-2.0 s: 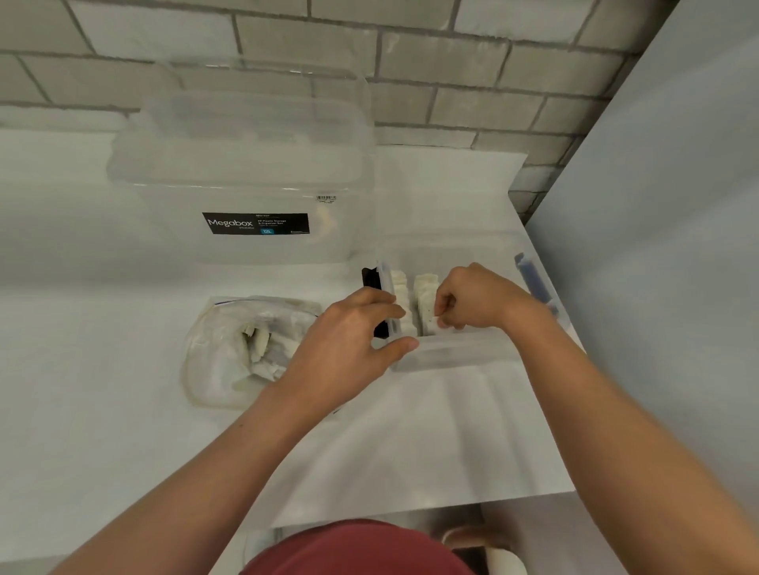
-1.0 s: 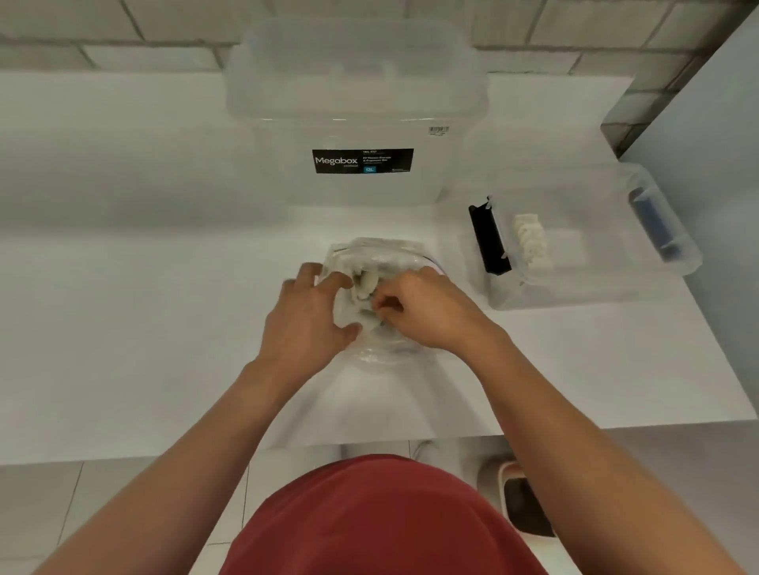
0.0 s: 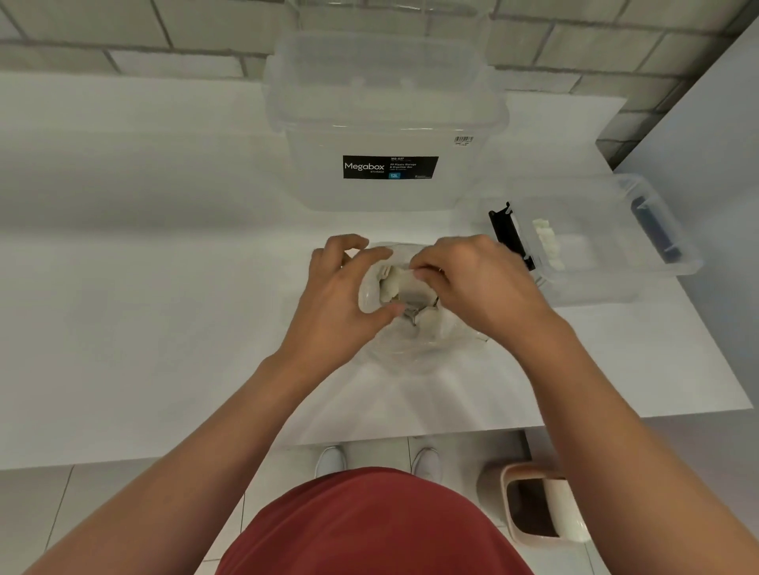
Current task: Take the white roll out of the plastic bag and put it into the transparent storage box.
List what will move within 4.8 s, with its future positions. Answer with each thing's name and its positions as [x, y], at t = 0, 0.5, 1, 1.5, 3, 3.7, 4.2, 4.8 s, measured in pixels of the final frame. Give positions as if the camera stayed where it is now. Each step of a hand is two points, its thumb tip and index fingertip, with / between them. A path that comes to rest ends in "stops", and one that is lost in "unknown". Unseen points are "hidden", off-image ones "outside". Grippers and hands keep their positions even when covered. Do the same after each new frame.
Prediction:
clear plastic zip bag: [409, 314] [409, 314] [409, 314] [409, 314] [409, 314] [407, 294] [408, 292] [433, 289]
small white roll: [414, 288] [461, 259] [597, 226] [557, 268] hidden hidden hidden hidden
small white roll: hidden hidden hidden hidden hidden hidden [407, 287] [437, 231]
left hand: [402, 307]/[390, 252] [456, 272]/[459, 260] [563, 272]/[558, 253] [561, 272]/[550, 259] [396, 280]/[391, 266] [397, 291]/[395, 259] [367, 291]/[384, 245] [429, 253]/[412, 202]
right hand: [420, 263]/[410, 265] [484, 240]/[474, 240] [619, 214]/[614, 214] [575, 268]/[568, 265] [481, 267]/[472, 260] [406, 282]/[408, 281] [423, 289]/[413, 274] [464, 220]/[461, 210]

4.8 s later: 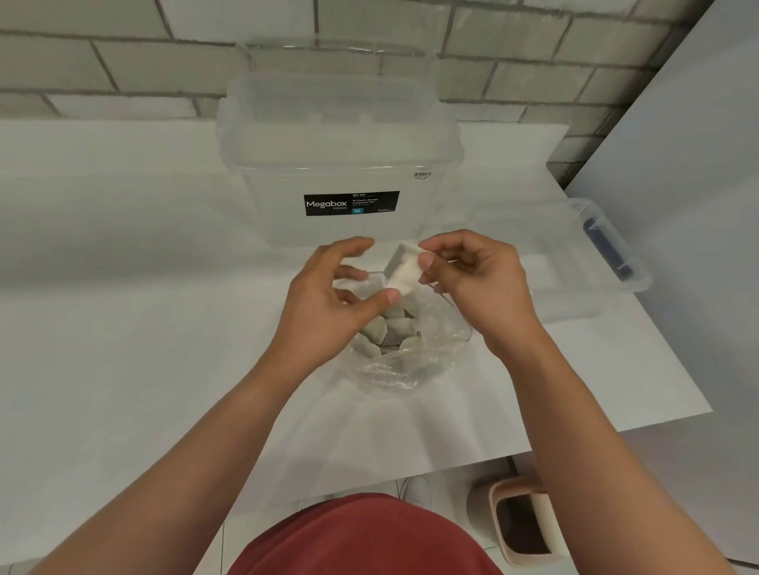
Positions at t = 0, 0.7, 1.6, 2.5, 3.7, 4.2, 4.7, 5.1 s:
clear plastic zip bag: [401, 338] [401, 338] [401, 338] [401, 338] [373, 335] [394, 334] stops
small white roll: [403, 268] [447, 239] [556, 223] [524, 253] stops
small white roll: hidden hidden hidden hidden [370, 324] [392, 313] [399, 296] [525, 216]
left hand: [396, 294]/[375, 244] [458, 254]/[441, 212] [567, 295]/[549, 280] [547, 298]/[530, 298] [361, 357]/[351, 292] [368, 321]/[362, 280] [401, 315]/[404, 306] [476, 284]/[473, 259]
right hand: [428, 258]/[424, 249] [454, 262]/[455, 253] [571, 211]/[565, 212] [533, 239]/[537, 234] [382, 332]/[379, 322] [406, 301]/[387, 297] [405, 276]/[392, 261] [557, 196]/[549, 194]

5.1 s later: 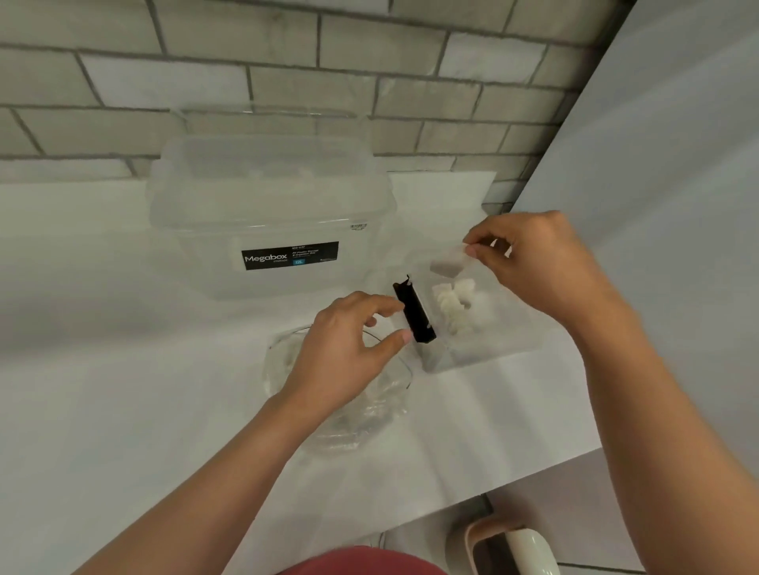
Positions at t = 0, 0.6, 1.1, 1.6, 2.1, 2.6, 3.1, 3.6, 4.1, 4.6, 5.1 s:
clear plastic zip bag: [344, 401] [344, 401] [344, 401] [344, 401] [326, 383] [348, 389] stops
small white roll: [449, 263] [468, 293] [468, 293] [467, 294] [467, 294] [467, 294] [467, 294] [467, 294] hidden hidden hidden
small white roll: hidden hidden hidden hidden hidden [338, 365] [322, 338] [358, 311] [427, 306] [492, 289] [475, 299]
left hand: [409, 331]/[405, 307] [456, 343]/[450, 338] [459, 347]/[451, 335] [305, 382]/[291, 375] [295, 401]/[297, 343] [307, 373]/[300, 339] [329, 340]/[333, 331] [356, 338]/[345, 300] [412, 321]/[403, 279] [470, 334]/[463, 328] [463, 337]/[458, 338]
right hand: [474, 245]/[468, 243] [483, 284]/[475, 286] [474, 278]/[475, 271] [367, 347]/[363, 340] [330, 370]/[342, 369] [350, 356]/[346, 354] [356, 338]/[352, 317] [362, 340]/[368, 331] [445, 289]/[438, 293] [507, 271]/[496, 276] [479, 286]/[473, 285]

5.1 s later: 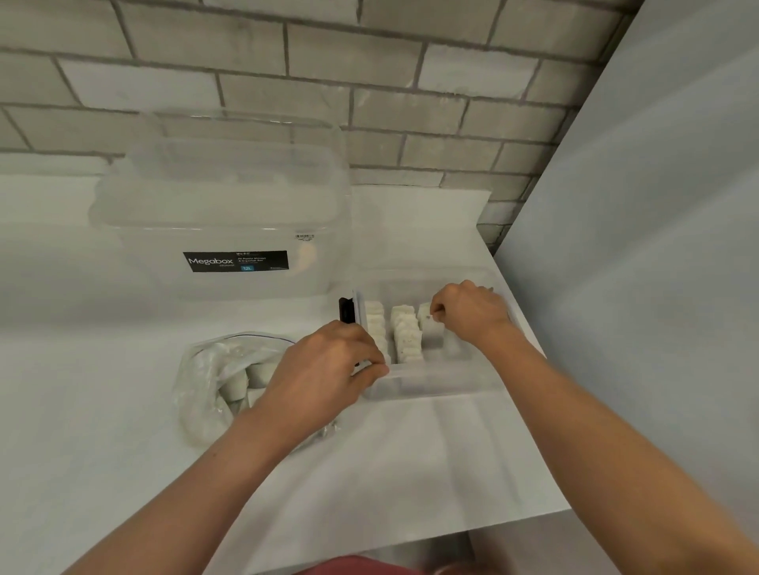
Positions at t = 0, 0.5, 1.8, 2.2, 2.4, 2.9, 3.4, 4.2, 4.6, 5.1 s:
clear plastic zip bag: [235, 389] [235, 389] [235, 389] [235, 389] [235, 389] [235, 389] [235, 389] [235, 389] [235, 389] [233, 409]
small white roll: hidden hidden [236, 388] [228, 383] [248, 372] [413, 283] [437, 338] [433, 328] stops
left hand: [386, 365]/[383, 366] [284, 364]/[278, 344] [215, 410]/[217, 344] [241, 401]/[242, 396] [262, 392]/[265, 372] [353, 376]/[356, 348] [384, 367]/[382, 367] [323, 359]/[319, 343] [204, 392]/[202, 376] [190, 428]/[223, 377]
right hand: [439, 310]/[435, 309] [415, 302]/[413, 294] [249, 375]/[237, 372] [212, 368]/[213, 344] [244, 350]/[238, 344] [433, 271]/[428, 272] [448, 325]/[441, 326] [431, 304]/[429, 294] [261, 381]/[247, 381] [277, 402]/[275, 403]

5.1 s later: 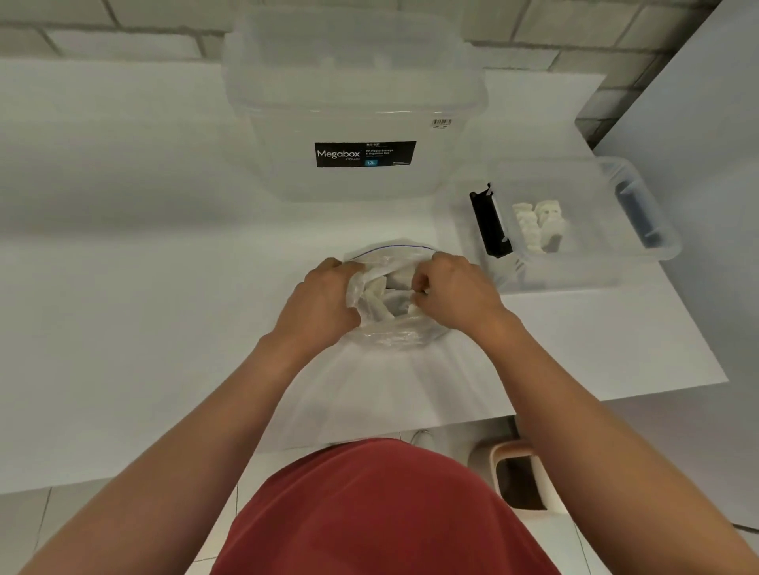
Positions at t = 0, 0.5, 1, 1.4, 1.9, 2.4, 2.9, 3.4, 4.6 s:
clear plastic zip bag: [394, 296] [424, 286] [424, 286] [424, 286] [424, 286] [424, 286] [424, 286] [403, 296] [432, 292]
small white roll: [403, 279] [425, 253] [482, 246] [608, 167] [560, 240] [555, 236] [555, 236] [555, 236] hidden
left hand: [349, 314]/[368, 270] [407, 287]/[394, 226] [478, 260]/[479, 250] [543, 260]/[540, 242] [538, 259]/[539, 252] [539, 262]/[541, 242] [377, 279]/[370, 259] [368, 316]/[366, 268] [433, 291]/[431, 260]
right hand: [418, 294]/[417, 295] [424, 231]/[410, 230] [496, 228]/[485, 219] [639, 159]/[628, 156] [571, 231]/[569, 232] [577, 213]/[579, 205] [494, 240]/[492, 232] [408, 317]/[418, 313] [431, 242]/[403, 240]

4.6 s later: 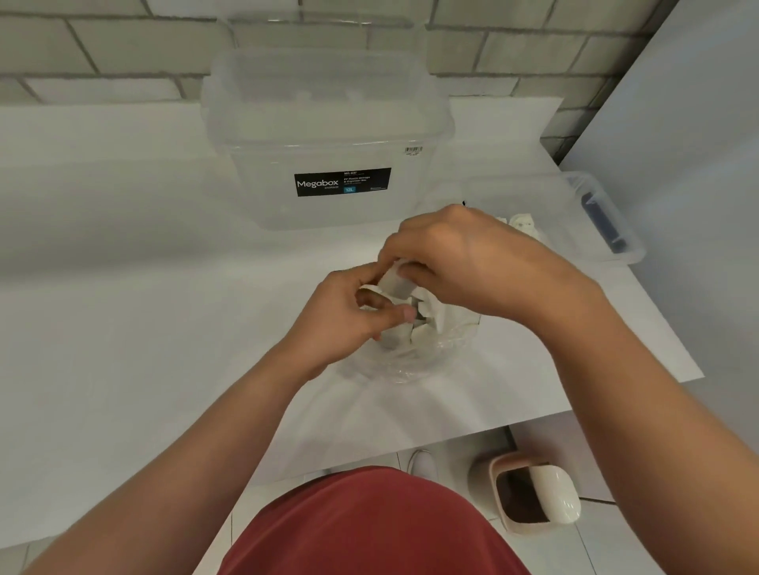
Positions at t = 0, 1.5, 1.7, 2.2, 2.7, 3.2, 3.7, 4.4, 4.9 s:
clear plastic zip bag: [413, 326] [413, 326] [413, 326] [413, 326] [385, 314] [403, 312] stops
small white roll: [395, 285] [534, 256] [530, 252] [530, 252] [530, 252] hidden hidden hidden hidden
small white roll: hidden hidden hidden hidden hidden [392, 292] [426, 267] [550, 232] [531, 258]
left hand: [414, 310]/[411, 281] [517, 275]/[521, 273] [515, 278]/[522, 268] [384, 302]/[380, 295] [358, 335]/[364, 287] [376, 310]/[364, 262] [423, 280]/[428, 274] [516, 273]/[517, 266] [518, 270]/[519, 264]
right hand: [408, 264]/[383, 263] [544, 245]/[537, 247] [545, 239]/[540, 233] [451, 280]/[443, 274] [384, 306]/[399, 314] [408, 276]/[401, 274] [446, 257]/[440, 238] [567, 221]/[560, 223] [541, 257]/[538, 252]

